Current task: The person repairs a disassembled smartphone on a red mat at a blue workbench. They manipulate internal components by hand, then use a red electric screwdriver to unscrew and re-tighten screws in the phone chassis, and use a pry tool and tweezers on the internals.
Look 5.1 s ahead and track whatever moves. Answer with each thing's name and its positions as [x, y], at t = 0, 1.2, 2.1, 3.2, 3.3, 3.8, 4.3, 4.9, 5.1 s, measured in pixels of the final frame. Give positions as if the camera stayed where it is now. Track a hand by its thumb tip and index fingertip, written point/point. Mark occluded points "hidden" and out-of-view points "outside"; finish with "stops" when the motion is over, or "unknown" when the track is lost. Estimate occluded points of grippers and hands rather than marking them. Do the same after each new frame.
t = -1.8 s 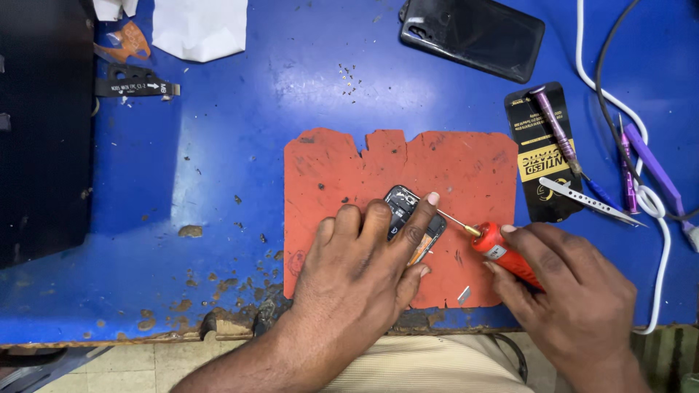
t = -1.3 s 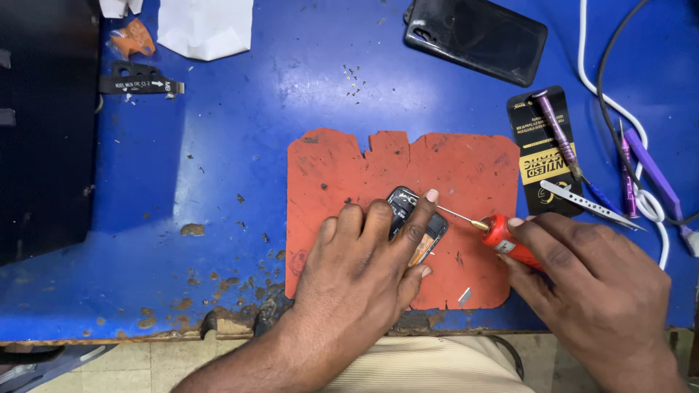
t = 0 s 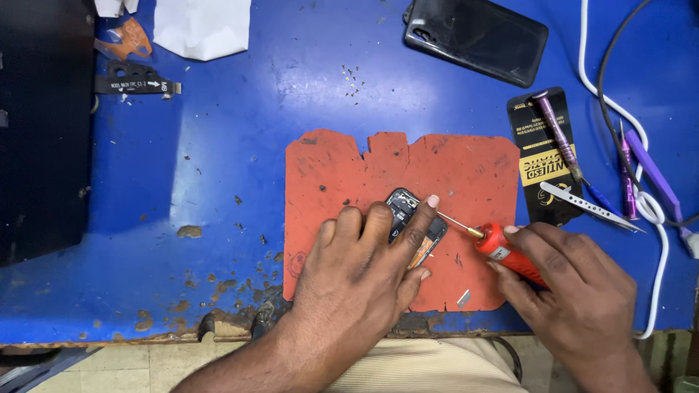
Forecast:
opened smartphone chassis: [412, 226] [404, 228] [346, 224] [363, 228] [370, 237] [376, 248] stops
red electric screwdriver: [510, 254] [581, 227] [498, 264] [539, 234] [541, 232] [549, 250] [546, 255] [543, 251] [538, 251]
long silver cutter blade: hidden [613, 189] [500, 269] [219, 169] stops
left hand: [419, 277]/[427, 203] [392, 271]/[413, 199] [502, 228]/[475, 215] [319, 270]/[293, 194] [324, 276]/[296, 201] [329, 295]/[306, 220] stops
right hand: [495, 265]/[515, 228] [642, 214]/[575, 179] [526, 248]/[472, 201] [519, 256]/[535, 200] [525, 254]/[535, 198] [539, 269]/[544, 218] [534, 277]/[540, 222] [530, 273]/[537, 220] [528, 274]/[536, 220]

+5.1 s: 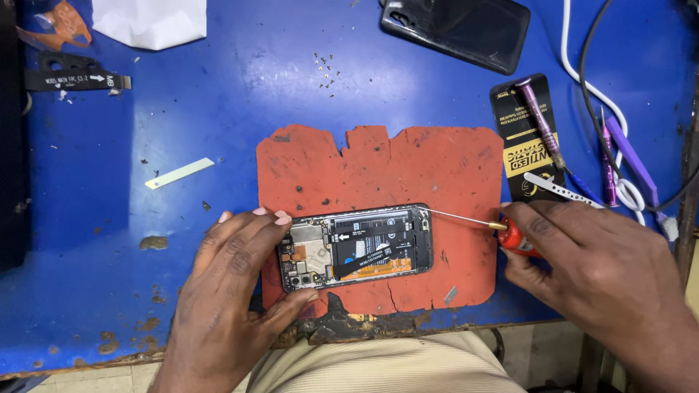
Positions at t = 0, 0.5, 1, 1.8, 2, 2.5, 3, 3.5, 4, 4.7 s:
red electric screwdriver: [519, 240] [506, 237] [502, 234] [499, 232] [492, 231] [476, 230] [459, 231] [443, 231] [426, 230] [416, 229]
left hand: [311, 297]/[283, 219] [313, 299]/[282, 217] [315, 297]/[282, 217] [317, 296]/[284, 216] [317, 296]/[285, 216] [320, 295]/[285, 214] [321, 294]/[292, 216] [321, 294]/[294, 214] [324, 293]/[294, 213] [326, 293]/[297, 209]
right hand: [509, 263]/[516, 209] [492, 259]/[501, 205] [495, 256]/[501, 202] [492, 256]/[494, 203] [488, 254]/[488, 203] [469, 252]/[470, 201] [452, 252]/[455, 200] [441, 254]/[441, 198] [426, 258]/[422, 197] [418, 258]/[412, 198]

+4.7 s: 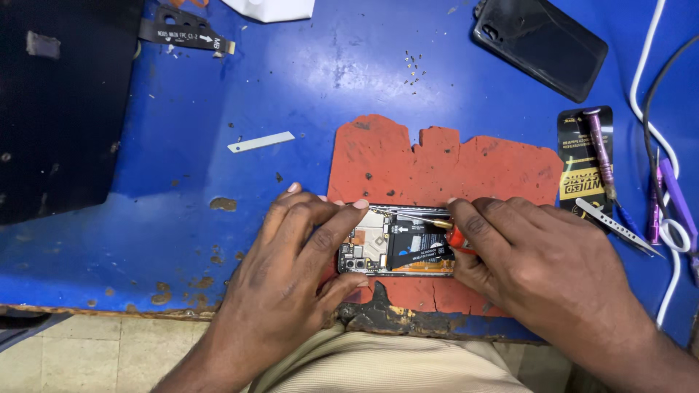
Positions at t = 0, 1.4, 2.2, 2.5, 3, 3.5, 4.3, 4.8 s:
opened smartphone chassis: [402, 240] [404, 227] [404, 227] [408, 220] [442, 195] stops
red electric screwdriver: [459, 238] [443, 302] [510, 280] [513, 279] [474, 309] [469, 316] [465, 320] [466, 324]
left hand: [366, 285]/[359, 198] [336, 282]/[325, 271] [316, 235]/[300, 164] [353, 265]/[341, 173] [407, 277]/[384, 207] stops
right hand: [456, 267]/[460, 207] [436, 322]/[434, 267] [481, 291]/[499, 241] [486, 288]/[504, 239] [458, 316]/[474, 272] [460, 324]/[472, 281] [455, 330]/[472, 284] [457, 334]/[471, 286]

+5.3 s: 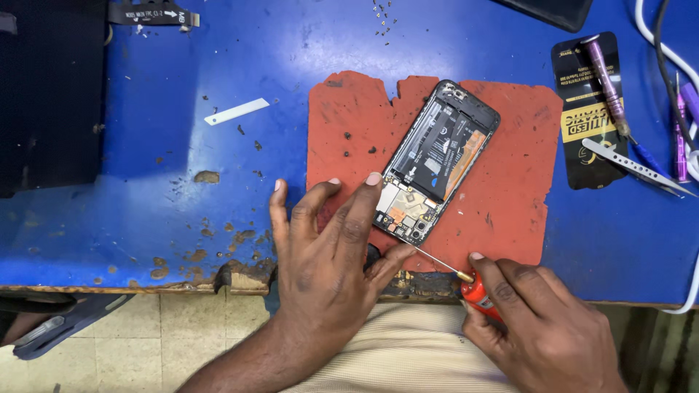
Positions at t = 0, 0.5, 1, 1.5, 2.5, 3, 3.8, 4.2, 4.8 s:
opened smartphone chassis: [436, 163] [436, 163] [435, 164] [437, 164] [435, 164] [435, 162] [411, 192] stops
red electric screwdriver: [479, 297] [468, 288] [463, 283] [458, 281] [469, 282] [541, 252] [528, 241] [514, 239] [519, 238]
left hand: [410, 254]/[373, 179] [411, 251]/[371, 177] [412, 253]/[371, 172] [411, 251]/[372, 174] [409, 250]/[371, 173] [428, 251]/[403, 171] [349, 244]/[337, 153] [351, 242]/[339, 153] [351, 241]/[342, 149]
right hand: [473, 304]/[481, 256] [459, 296]/[470, 247] [454, 293]/[465, 244] [449, 294]/[461, 243] [463, 299]/[472, 242] [525, 273]/[532, 213] [522, 250]/[520, 207] [511, 257]/[515, 209] [525, 250]/[515, 205]

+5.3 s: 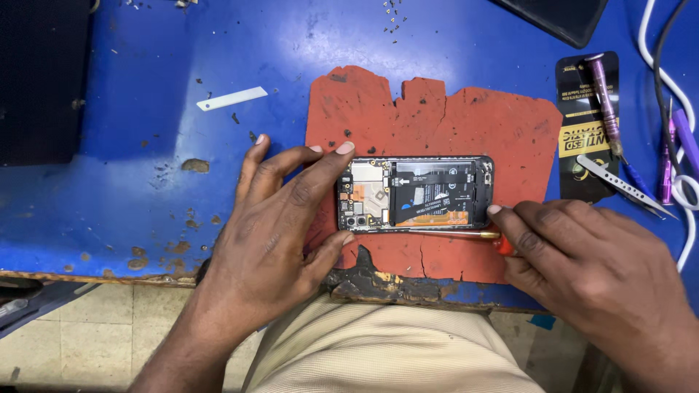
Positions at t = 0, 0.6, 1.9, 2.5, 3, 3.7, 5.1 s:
opened smartphone chassis: [415, 194] [413, 194] [409, 195] [413, 194] [431, 194] stops
red electric screwdriver: [505, 246] [481, 245] [469, 252] [446, 256] [467, 257] [606, 198] [615, 191]
left hand: [346, 239]/[346, 146] [347, 238]/[351, 146] [335, 236]/[350, 143] [325, 235]/[348, 146] [354, 252]/[364, 236] [190, 167]/[179, 178] [463, 313]/[453, 309]
right hand: [506, 268]/[504, 215] [486, 272]/[477, 210] [472, 264]/[471, 218] [453, 277]/[450, 225] [471, 261]/[462, 218] [562, 211]/[588, 156] [465, 335]/[477, 320]

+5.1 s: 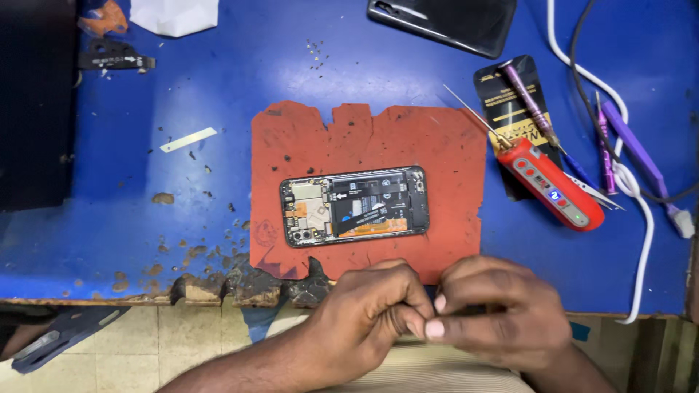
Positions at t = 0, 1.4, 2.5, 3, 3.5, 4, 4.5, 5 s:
opened smartphone chassis: [354, 206] [380, 217] [381, 221] [375, 213] [361, 211] [367, 215] [371, 214] [366, 213]
small silver blade fragment: hidden [432, 216] [471, 225] [471, 225] hidden hidden hidden hidden
purple cleaning brush: [643, 162] [643, 162] [643, 162] [520, 165] [413, 168] [372, 198] [384, 204] [384, 201]
left hand: [431, 317]/[421, 313] [377, 275]/[384, 196] [338, 285]/[330, 213] [333, 271]/[318, 191] [339, 270]/[320, 223] [356, 269]/[354, 222] [353, 274]/[349, 230] [345, 274]/[344, 230]
right hand: [432, 338]/[434, 320] [441, 243]/[446, 241] [526, 230]/[524, 225] outside [459, 204]/[457, 176] [426, 222]/[412, 197] [446, 234]/[435, 207] [444, 227]/[433, 206]

